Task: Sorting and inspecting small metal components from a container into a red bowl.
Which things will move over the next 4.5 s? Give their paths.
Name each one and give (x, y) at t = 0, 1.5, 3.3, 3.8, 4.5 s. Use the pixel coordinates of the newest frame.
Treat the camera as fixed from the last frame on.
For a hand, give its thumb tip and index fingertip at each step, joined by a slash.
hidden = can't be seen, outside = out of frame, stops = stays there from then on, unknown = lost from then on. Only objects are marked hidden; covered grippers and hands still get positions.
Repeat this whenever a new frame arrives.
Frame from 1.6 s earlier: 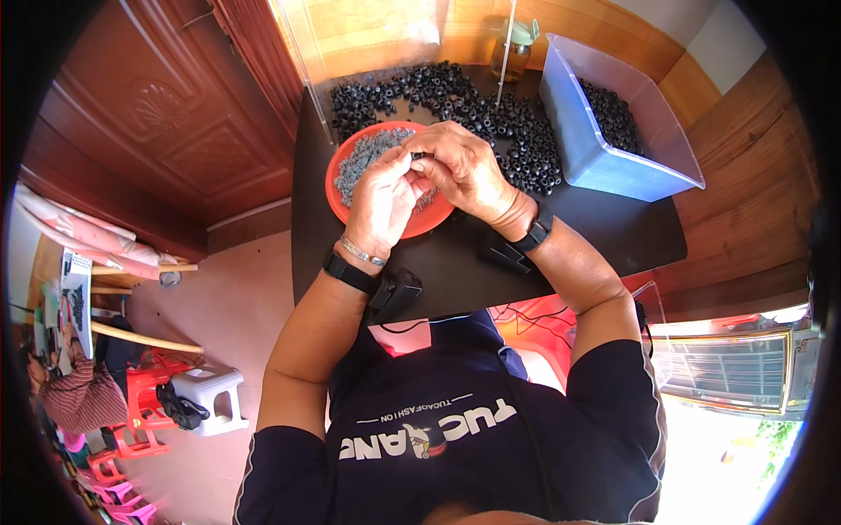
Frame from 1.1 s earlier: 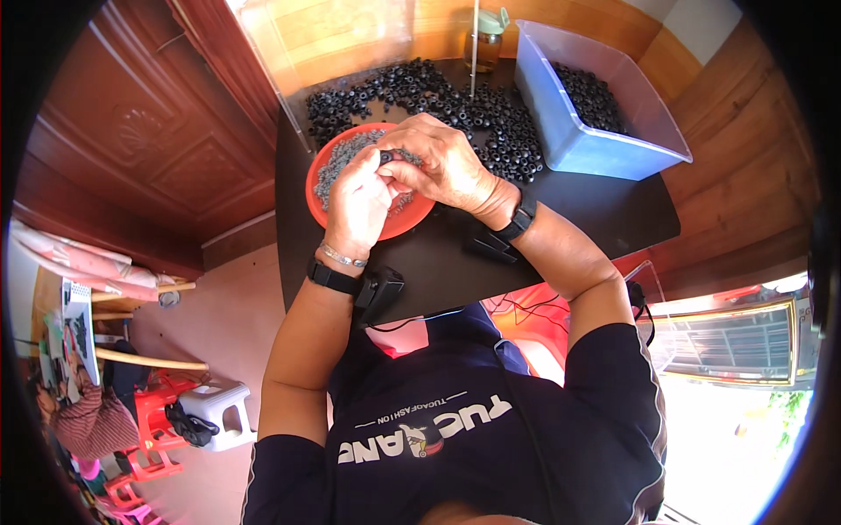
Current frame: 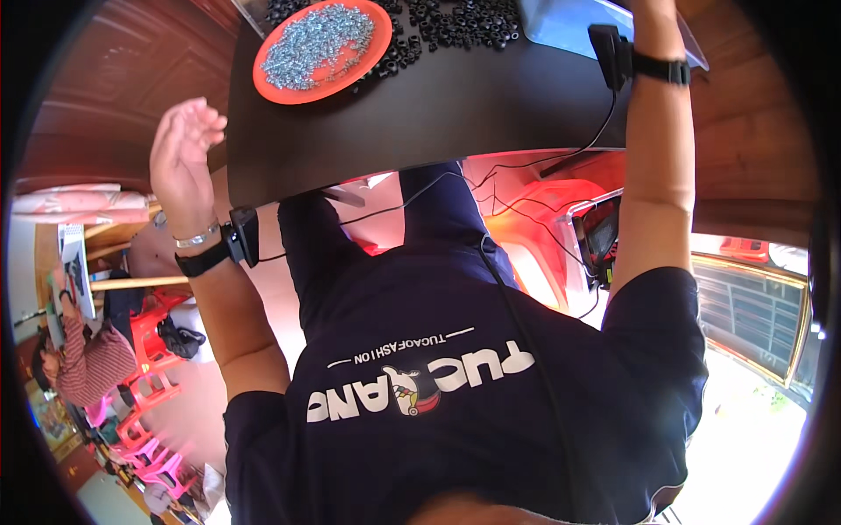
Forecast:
left hand: (175, 119)/(198, 100) (238, 145)/(222, 138) (243, 143)/(226, 135) (249, 147)/(231, 138) (255, 154)/(246, 141)

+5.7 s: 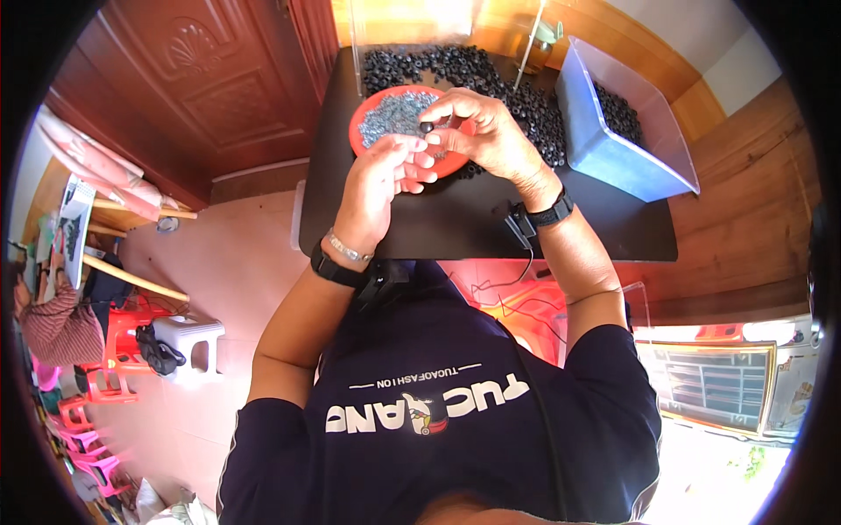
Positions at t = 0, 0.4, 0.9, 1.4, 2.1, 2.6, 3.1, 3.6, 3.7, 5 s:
small black plastic cap: (427, 127) (419, 103) (419, 113) (415, 114) (415, 118) (416, 116) (422, 117) (422, 116) (421, 116) (389, 100)
left hand: (400, 145)/(421, 149) (407, 100)/(423, 103) (407, 110)/(422, 112) (402, 110)/(415, 111) (403, 113)/(417, 113) (405, 113)/(418, 114) (412, 117)/(424, 116) (411, 117)/(424, 111) (410, 116)/(423, 111) (376, 101)/(389, 104)
right hand: (435, 136)/(426, 120) (424, 116)/(418, 95) (422, 124)/(420, 103) (419, 127)/(418, 103) (415, 127)/(419, 106) (420, 126)/(419, 105) (424, 130)/(421, 106) (422, 131)/(410, 106) (422, 128)/(411, 106) (423, 161)/(418, 158)

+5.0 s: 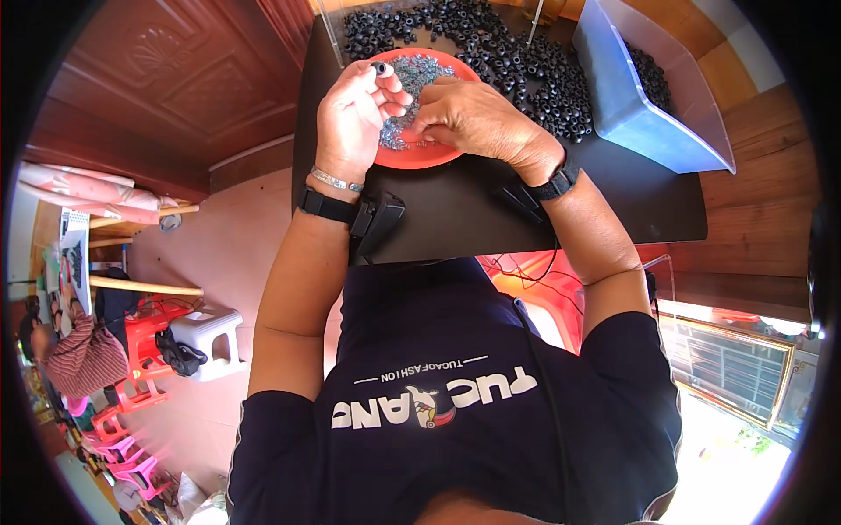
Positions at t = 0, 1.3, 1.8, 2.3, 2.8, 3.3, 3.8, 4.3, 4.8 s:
small black plastic cap: (380, 68) (414, 86) (410, 81) (417, 85) (421, 88) (418, 85) (413, 85) stops
tiny silver metal insert: hidden (423, 82) (435, 63) hidden hidden hidden hidden hidden hidden
left hand: (364, 72)/(381, 73) (399, 85)/(418, 94) (405, 85)/(420, 81) (418, 91)/(423, 86) (418, 92)/(421, 86) (415, 85)/(420, 84) (401, 83)/(417, 84) stops
right hand: (429, 135)/(423, 132) (429, 85)/(421, 81) (439, 74)/(435, 66) (431, 101)/(413, 79) (431, 98)/(427, 81) (428, 95)/(429, 79) (426, 96)/(415, 79) (425, 100)/(422, 85) (424, 99)/(413, 77)

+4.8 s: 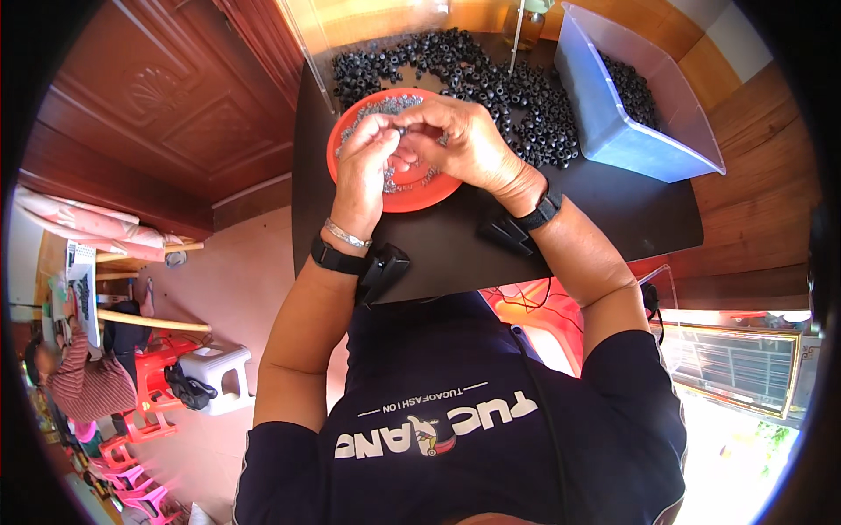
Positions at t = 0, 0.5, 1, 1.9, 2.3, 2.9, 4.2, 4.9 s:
small black plastic cap: (399, 130) (404, 128) (394, 122) (401, 127) (409, 132) (387, 119) (394, 121) (409, 129)
left hand: (393, 128)/(405, 125) (400, 127)/(411, 127) (391, 125)/(402, 121) (400, 131)/(408, 126) (395, 129)/(411, 128) (375, 120)/(392, 122) (382, 122)/(397, 122) (396, 130)/(413, 129)
right hand: (413, 142)/(401, 121) (419, 138)/(409, 119) (419, 121)/(413, 108) (416, 140)/(402, 122) (412, 147)/(401, 123) (499, 124)/(496, 117) (514, 136)/(511, 136) (435, 108)/(424, 99)

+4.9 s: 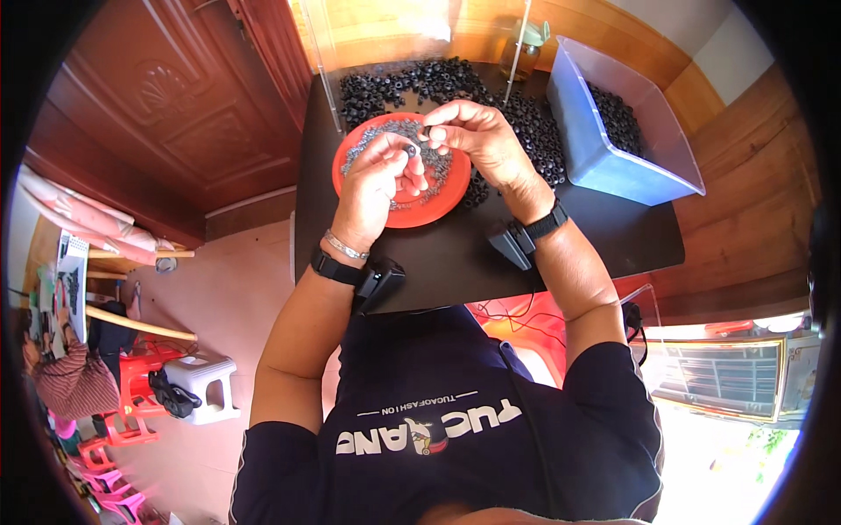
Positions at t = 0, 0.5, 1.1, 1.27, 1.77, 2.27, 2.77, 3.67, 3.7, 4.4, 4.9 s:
small black plastic cap: (410, 151) (384, 141) (401, 148) (397, 148) (406, 153) (408, 152) stops
small black plastic cap: (426, 131) (421, 144) (418, 148) hidden hidden hidden hidden hidden hidden hidden hidden
left hand: (398, 151)/(413, 151) (371, 144)/(389, 141) (385, 148)/(403, 148) (382, 148)/(401, 146) (391, 150)/(408, 156) (392, 152)/(406, 153) (402, 157)/(412, 155) (399, 158)/(407, 157) (398, 157)/(405, 157) (392, 153)/(403, 152) (397, 156)/(414, 149)
right hand: (434, 133)/(425, 124) (430, 146)/(419, 135) (426, 148)/(413, 139) (421, 151)/(408, 144) (429, 139)/(416, 140) (428, 140)/(414, 145) (428, 143)/(413, 148) (419, 150)/(414, 150) (418, 153)/(413, 149) (414, 172)/(412, 143) (415, 168)/(414, 142)

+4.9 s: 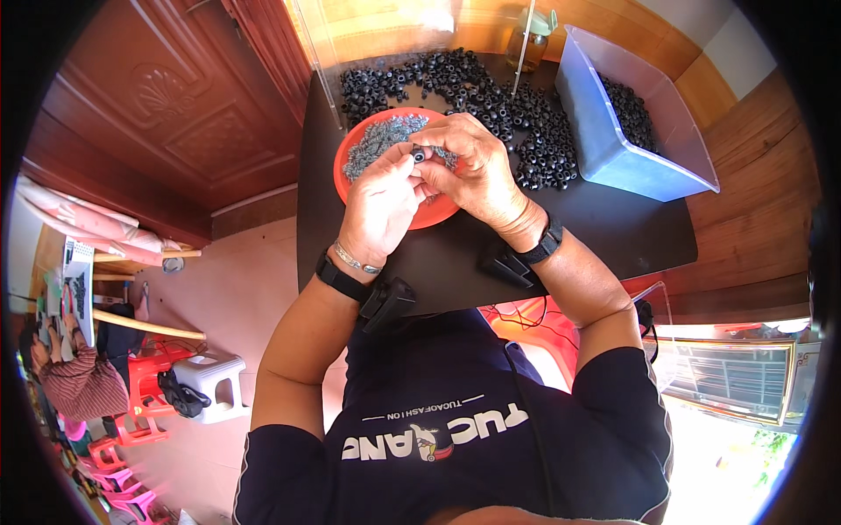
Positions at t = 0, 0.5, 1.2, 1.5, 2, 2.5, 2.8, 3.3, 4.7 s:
small black plastic cap: (418, 155) (419, 158) (421, 153) (520, 66) hidden hidden hidden hidden hidden
small black plastic cap: hidden hidden hidden hidden hidden (486, 161) (479, 147) (417, 153) (415, 153)
left hand: (402, 154)/(420, 146) (400, 152)/(423, 146) (396, 149)/(422, 143) (383, 152)/(416, 153) (386, 143)/(414, 151) (387, 142)/(414, 153) (390, 142)/(416, 153) (401, 149)/(416, 154) (399, 151)/(417, 150)
right hand: (421, 167)/(420, 139) (421, 171)/(419, 146) (421, 164)/(421, 137) (517, 80)/(525, 54) (523, 103)/(520, 93) (499, 161)/(493, 153) (486, 153)/(480, 141) (425, 163)/(416, 144) (425, 164)/(418, 144)

